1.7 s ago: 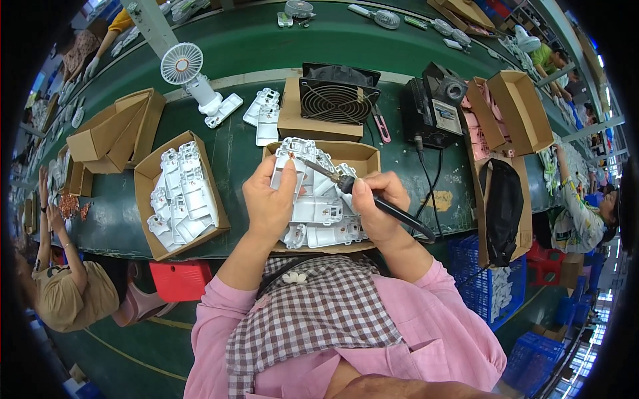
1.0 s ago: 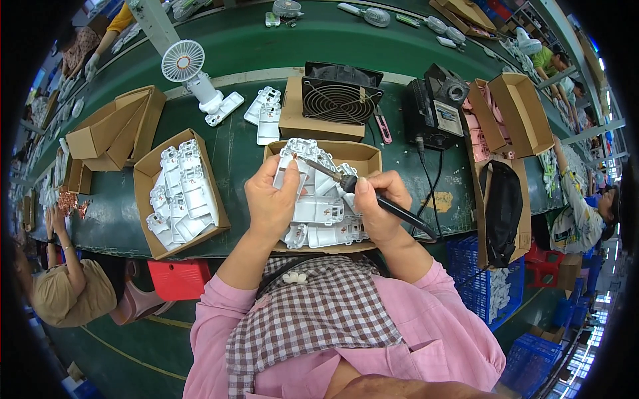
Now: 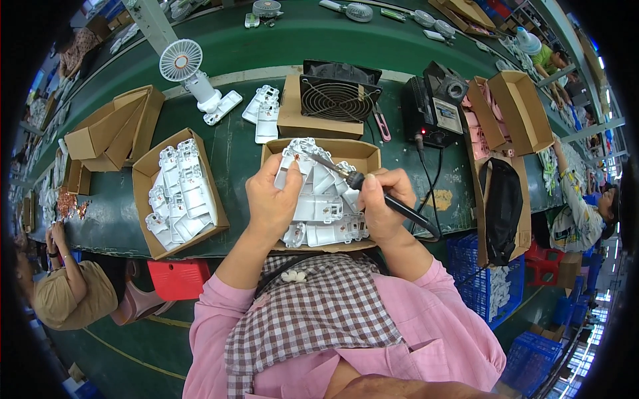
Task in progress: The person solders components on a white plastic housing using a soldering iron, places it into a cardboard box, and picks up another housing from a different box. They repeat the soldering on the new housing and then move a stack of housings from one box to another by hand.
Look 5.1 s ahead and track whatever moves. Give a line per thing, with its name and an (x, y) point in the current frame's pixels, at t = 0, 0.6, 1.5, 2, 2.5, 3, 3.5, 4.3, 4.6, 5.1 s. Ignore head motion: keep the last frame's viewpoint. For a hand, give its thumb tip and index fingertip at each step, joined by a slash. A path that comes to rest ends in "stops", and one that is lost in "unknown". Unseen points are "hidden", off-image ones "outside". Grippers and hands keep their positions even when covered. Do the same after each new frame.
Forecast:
black soldering iron: (370, 189) (380, 197) (465, 209) (489, 223) (459, 211) (453, 203) (434, 212) (457, 224) (400, 204) (362, 213)
cardboard tray full of white housings: (321, 196) (325, 198) (262, 50) outside (325, 10) (326, 4) (193, 21) stops
shallow cardboard tray: (102, 130) (102, 130) (102, 130) (102, 130) (102, 130) (102, 130) (101, 133) (321, 203) (315, 212) (315, 212)
left hand: (295, 164)/(296, 157) (263, 213)/(257, 204) (114, 93)/(131, 98) outside/(222, 1) (282, 19)/(280, 26) (272, 35)/(265, 35) (90, 140)/(89, 135) (250, 278)/(249, 273) (214, 238)/(199, 227) (194, 184)/(178, 181)
right hand: (364, 180)/(371, 185) (360, 176)/(364, 182) (471, 202)/(469, 209) (497, 218)/(493, 224) (468, 204)/(462, 212) (461, 196)/(457, 203) (440, 207)/(438, 209) (474, 228)/(464, 220) (400, 194)/(404, 201) (354, 206)/(363, 209)

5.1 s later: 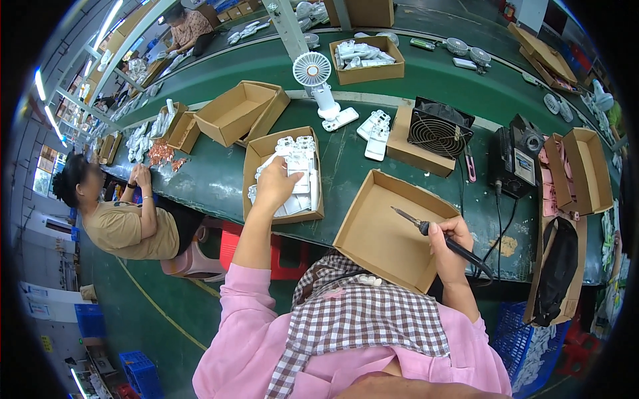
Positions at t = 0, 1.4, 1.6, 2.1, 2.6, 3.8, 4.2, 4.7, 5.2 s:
black soldering iron: (437, 234) (441, 235) (440, 236) (451, 231) (463, 217) (445, 210) (444, 209) (444, 209) hidden
stack of white plastic housings: (297, 166) (287, 160) (295, 159) (292, 158) (360, 161) (394, 169) stops
left hand: (300, 176)/(286, 169) (289, 163)/(273, 143) (302, 167)/(278, 141) (294, 165)/(282, 148) (367, 178)/(366, 153) (401, 180)/(385, 155) stops
right hand: (432, 226)/(439, 232) (438, 225)/(443, 230) (438, 226)/(444, 231) (449, 222)/(454, 228) (468, 207)/(469, 213) (444, 200)/(449, 206) stops

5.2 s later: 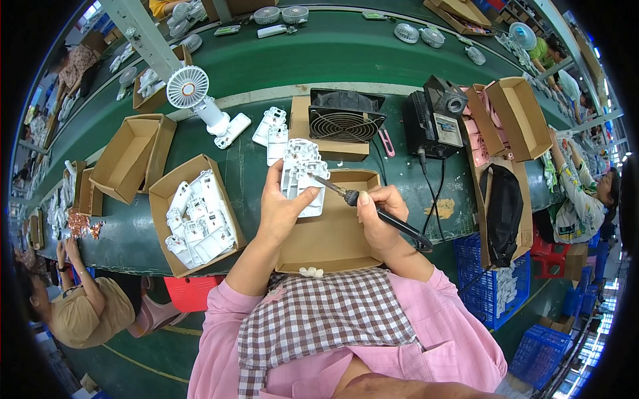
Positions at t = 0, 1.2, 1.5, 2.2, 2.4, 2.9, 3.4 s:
black soldering iron: hidden (378, 215) (371, 212) (365, 210) stops
left hand: (316, 188)/(294, 162) (303, 184)/(289, 164) stops

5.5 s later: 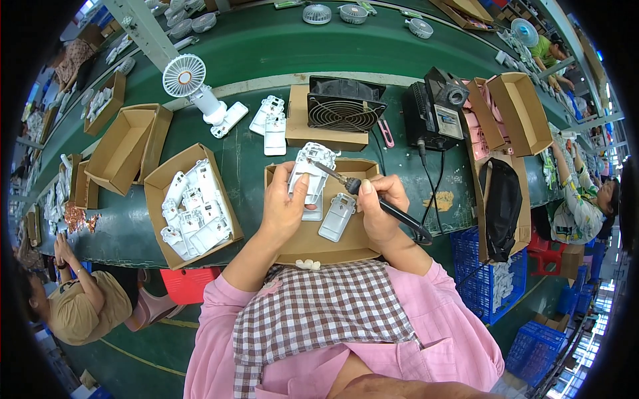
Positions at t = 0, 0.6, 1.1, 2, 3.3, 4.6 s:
black soldering iron: (366, 194) (381, 198) (376, 200) (375, 204) (366, 204) (365, 201)
stack of white plastic housings: (312, 171) (313, 174) (301, 168) (297, 175) (297, 174) hidden
right hand: (361, 187)/(369, 189) (379, 190)/(383, 193) (372, 194)/(380, 195) (371, 196)/(378, 198) (361, 196)/(371, 200) (359, 191)/(368, 197)

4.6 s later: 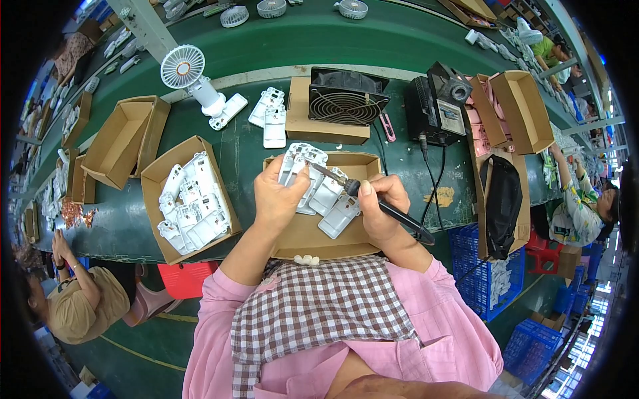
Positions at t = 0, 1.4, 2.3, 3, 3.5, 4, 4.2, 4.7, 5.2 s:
stack of white plastic housings: hidden (299, 167) (304, 170) (301, 189) stops
right hand: (360, 185)/(369, 191) (354, 185)/(362, 189) (356, 184)/(364, 188) (376, 182)/(380, 188) (368, 185)/(376, 190) (368, 184)/(376, 188) (368, 183)/(376, 187) (369, 184)/(377, 188) (373, 185)/(379, 188)

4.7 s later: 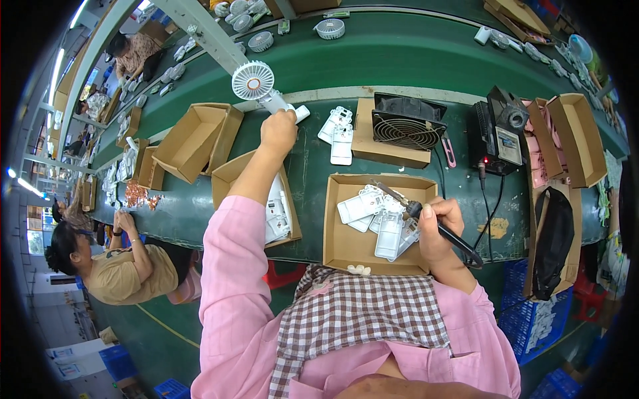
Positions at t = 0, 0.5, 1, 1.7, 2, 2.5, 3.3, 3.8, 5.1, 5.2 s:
small bunch of white plastic housings: (240, 225) (240, 225) (240, 225) (233, 225) (242, 225) (247, 226) (241, 211) (231, 202) (257, 218) (257, 217)
left hand: (294, 128)/(288, 120) (256, 136)/(246, 131) (227, 207)/(219, 206) (225, 221)/(226, 209) (245, 217)/(239, 200) (252, 233)/(248, 206) (242, 215)/(235, 192) (223, 208)/(231, 187) (261, 224)/(238, 207) (262, 223)/(239, 206)
right hand: (423, 208)/(430, 213) (427, 209)/(432, 213) (429, 206)/(435, 213) (429, 205)/(434, 212) (430, 205)/(435, 213) (430, 206)/(435, 213) (432, 205)/(436, 212) (434, 204)/(438, 212) stops

